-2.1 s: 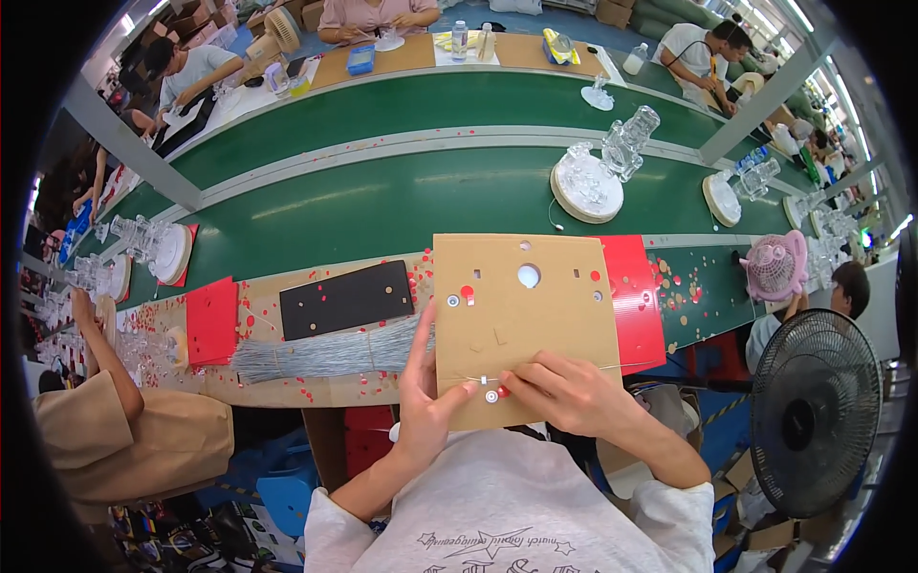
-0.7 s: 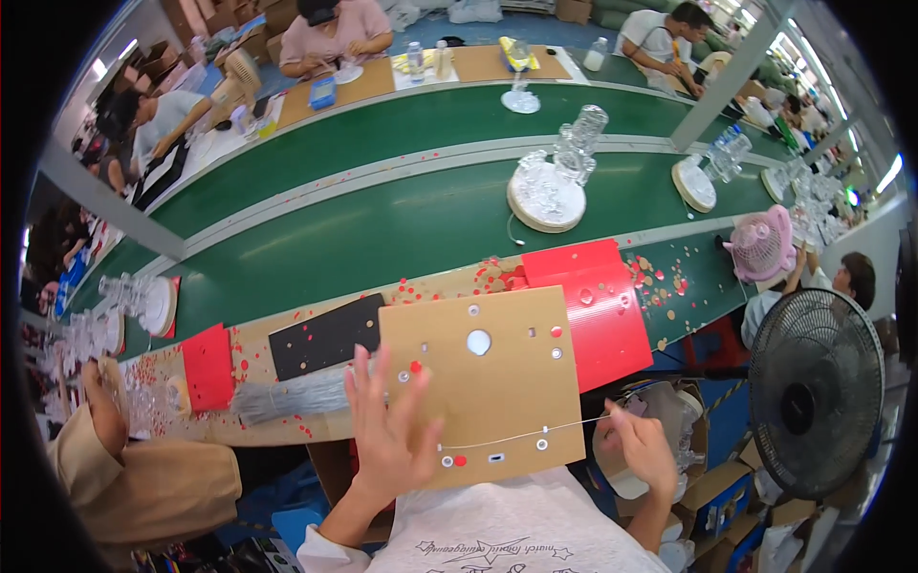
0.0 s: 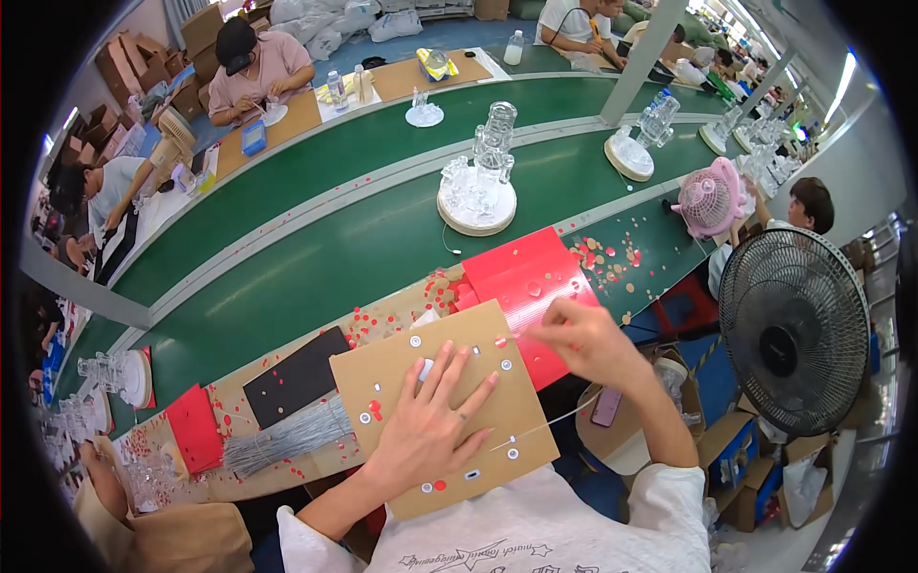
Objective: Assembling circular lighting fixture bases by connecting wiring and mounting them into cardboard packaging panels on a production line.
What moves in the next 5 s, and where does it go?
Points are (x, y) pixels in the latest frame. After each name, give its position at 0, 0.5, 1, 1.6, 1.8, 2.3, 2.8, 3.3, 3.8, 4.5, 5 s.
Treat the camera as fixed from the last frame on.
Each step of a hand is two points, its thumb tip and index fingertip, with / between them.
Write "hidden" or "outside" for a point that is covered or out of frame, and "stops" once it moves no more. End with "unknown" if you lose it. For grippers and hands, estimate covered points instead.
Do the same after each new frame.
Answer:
square red and brown cardboard panel: (445, 407) (453, 410) (459, 412) (468, 411) (472, 410) (481, 411) (488, 404) (507, 397) (522, 395) (532, 391) (538, 389)
thin silver tie wire: (577, 410) (586, 406) (586, 415) (596, 406) (599, 404) (603, 404) (607, 343) (601, 349) (612, 340) (612, 330) (614, 330)
left hand: (486, 431)/(492, 375) (496, 433)/(483, 365) (502, 436)/(490, 366) (515, 430)/(496, 361) (518, 432)/(503, 362) (517, 403)/(500, 354) (480, 363)/(478, 353) (417, 361)/(412, 357) (454, 383)/(409, 312) (463, 375)/(424, 309) (470, 374)/(432, 307)
right hand: (551, 337)/(522, 326) (543, 345)/(522, 342) (540, 363)/(507, 344) (550, 361)/(523, 342) (545, 364)/(520, 347) (550, 364)/(534, 349) (536, 383)/(528, 369) (495, 361)/(476, 359) (518, 364)/(485, 358) (535, 373)/(499, 354) (532, 368)/(495, 353)

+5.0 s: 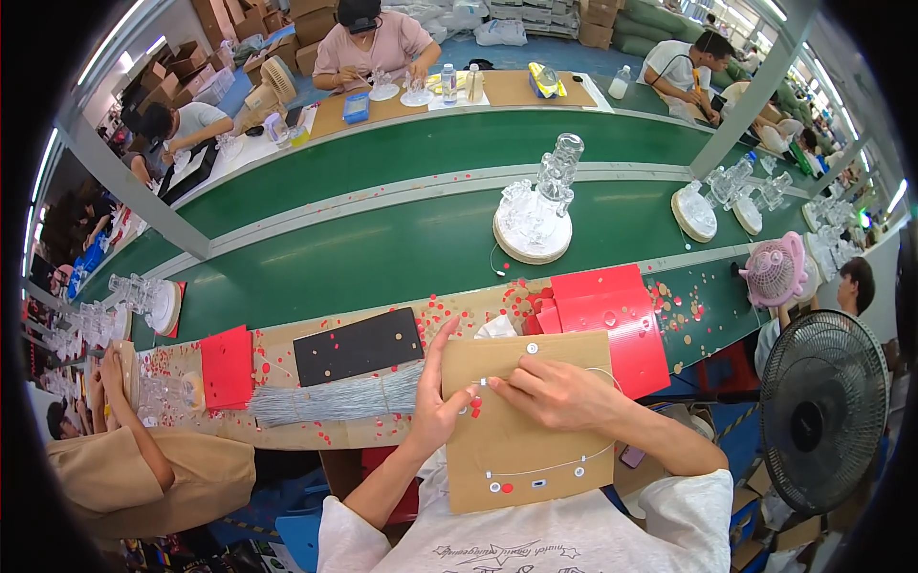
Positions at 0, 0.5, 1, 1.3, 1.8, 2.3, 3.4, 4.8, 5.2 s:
square red and brown cardboard panel: (529, 421) (536, 418) (541, 410) (539, 405) (533, 392) (536, 387) (518, 409) (540, 414) (542, 412)
thin silver tie wire: (618, 385) (611, 441) (577, 452) (619, 400) (598, 386) (602, 391) (522, 468) (545, 475) (548, 474)
left hand: (472, 390)/(454, 320) (477, 390)/(463, 321) (473, 377)/(480, 350) (480, 371)/(478, 371) (471, 363)/(468, 371) (474, 361)/(471, 370) (476, 367)/(480, 339) (499, 364)/(494, 359) (500, 365)/(496, 358)
right hand: (531, 400)/(498, 377) (536, 394)/(511, 372) (563, 400)/(557, 372) (599, 417)/(622, 393) (589, 417)/(601, 389) (584, 434)/(598, 406) (539, 364)/(553, 315) (551, 363)/(554, 331) (556, 362)/(553, 327)

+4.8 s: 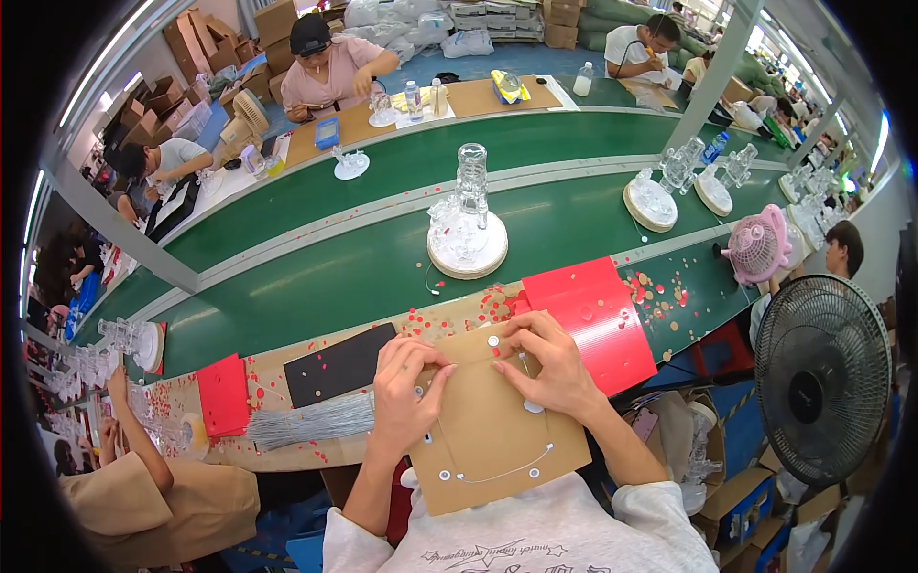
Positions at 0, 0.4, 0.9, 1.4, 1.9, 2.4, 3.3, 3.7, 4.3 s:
square red and brown cardboard panel: (492, 415) (493, 413) (494, 417) (500, 417) (500, 415) (503, 413) (511, 412) (521, 413) (528, 412)
thin silver tie wire: (502, 476) (504, 474) (507, 476) (512, 477) (513, 472) (514, 472) (520, 473) (529, 475) (539, 473)
left hand: (447, 369)/(440, 364) (449, 369)/(443, 363) (462, 371)/(459, 367) (470, 380)/(476, 366) (474, 371)/(475, 362) (482, 372)/(467, 362) (479, 371)/(470, 369) (486, 373)/(481, 375) (501, 369)/(496, 361)
right hand: (501, 365)/(498, 333) (504, 363)/(493, 328) (497, 362)/(495, 354) (501, 367)/(500, 361) (500, 365)/(499, 359) (504, 362)/(503, 356) (517, 361)/(511, 353) (527, 365)/(514, 356) (531, 362)/(525, 354)

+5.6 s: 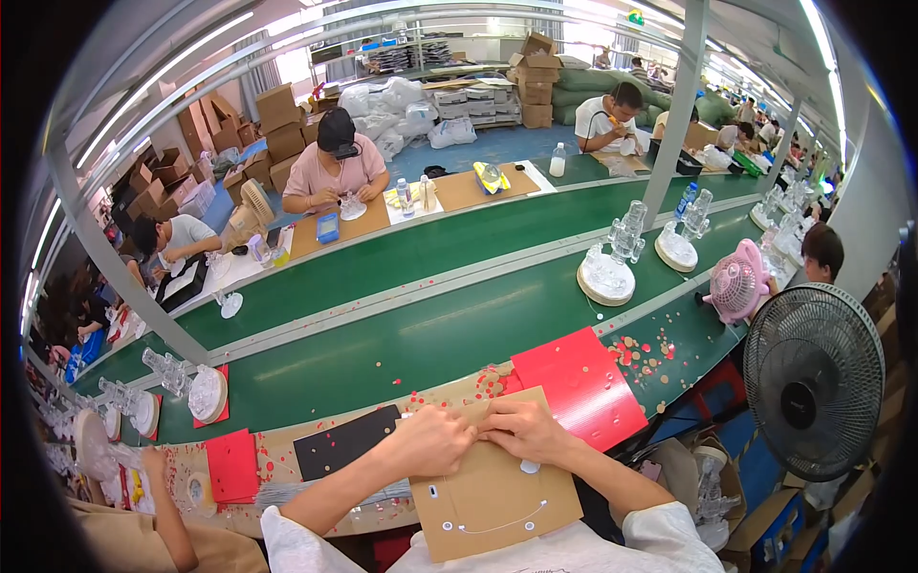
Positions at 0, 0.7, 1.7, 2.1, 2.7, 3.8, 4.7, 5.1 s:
square red and brown cardboard panel: (491, 474) (495, 477) (504, 468) (510, 468) (518, 465) (526, 460) (537, 463) (538, 460)
thin silver tie wire: (503, 526) (507, 527) (514, 516) (523, 515) (530, 513) (540, 511) (552, 510) (554, 507)
left hand: (458, 447)/(455, 436) (480, 457)/(473, 441) (468, 435)/(478, 416) (476, 434)/(492, 417) (483, 433)/(493, 415) (498, 439)/(509, 418) (516, 439)/(522, 417) (515, 437)/(524, 416)
right hand: (484, 433)/(482, 428) (482, 431)/(486, 430) (486, 433)/(500, 423) (500, 427)/(503, 422) (511, 426)/(504, 419) (518, 420)/(517, 411) (530, 415)/(542, 388) (542, 404)/(539, 383)

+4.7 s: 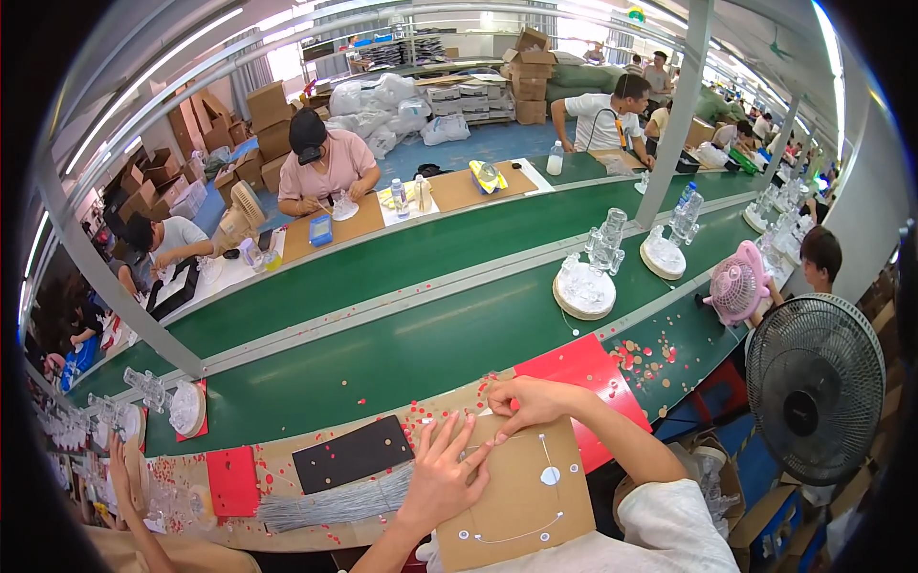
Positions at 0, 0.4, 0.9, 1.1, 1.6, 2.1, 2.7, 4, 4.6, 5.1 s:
square red and brown cardboard panel: (508, 486) (509, 483) (515, 470) (514, 462) (395, 333) (469, 343) (461, 353) stops
thin silver tie wire: (518, 537) (519, 535) (531, 519) (529, 509) (383, 390) hidden hidden hidden hidden hidden
clear lamp with round white base: hidden hidden hidden hidden (455, 334) (475, 324) (457, 336) stops
clear lamp with round white base: (590, 278) (590, 278) (590, 278) (590, 278) (590, 278) (590, 278) (590, 278) (413, 487) (433, 496) (488, 470)
left hand: (481, 465)/(487, 444) (481, 463)/(490, 442) (492, 444)/(497, 426) (480, 433)/(482, 405) (269, 445)/(260, 429) (392, 491)/(385, 482) (380, 469)/(381, 462) (427, 518)/(395, 504) (366, 511)/(366, 484) (420, 500)/(420, 472)
right hand: (498, 439)/(511, 411) (509, 430)/(505, 408) (530, 488)/(524, 465) (523, 484)/(517, 458) (451, 373)/(445, 331) (463, 326)/(466, 324) (593, 216)/(603, 199) (543, 451)/(518, 435) (503, 495)/(488, 467) (560, 446)/(550, 425)

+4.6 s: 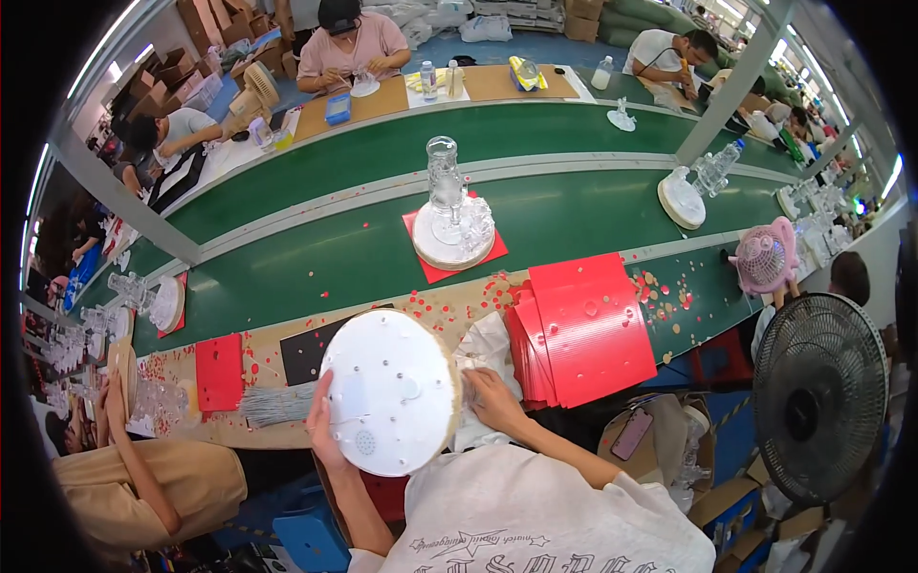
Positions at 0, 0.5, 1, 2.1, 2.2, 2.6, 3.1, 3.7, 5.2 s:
clear lamp with round white base: (394, 393) (452, 373) (491, 382) (516, 361) (526, 365) (530, 362) (521, 357) (511, 354) (596, 278)
left hand: (325, 400)/(331, 370) (379, 395)/(387, 363) (433, 319)/(450, 297) (352, 411)/(335, 390) (388, 413)/(373, 394) (430, 408)/(437, 434) (432, 410)/(451, 433) (439, 408)/(455, 437) (422, 500)/(418, 508)
right hand: (476, 405)/(466, 371) (541, 364)/(534, 336) (483, 473)/(475, 406) (486, 445)/(457, 407) (481, 445)/(457, 407) (485, 452)/(459, 417) (560, 368)/(593, 341) (565, 366)/(591, 344) (539, 365)/(567, 330)

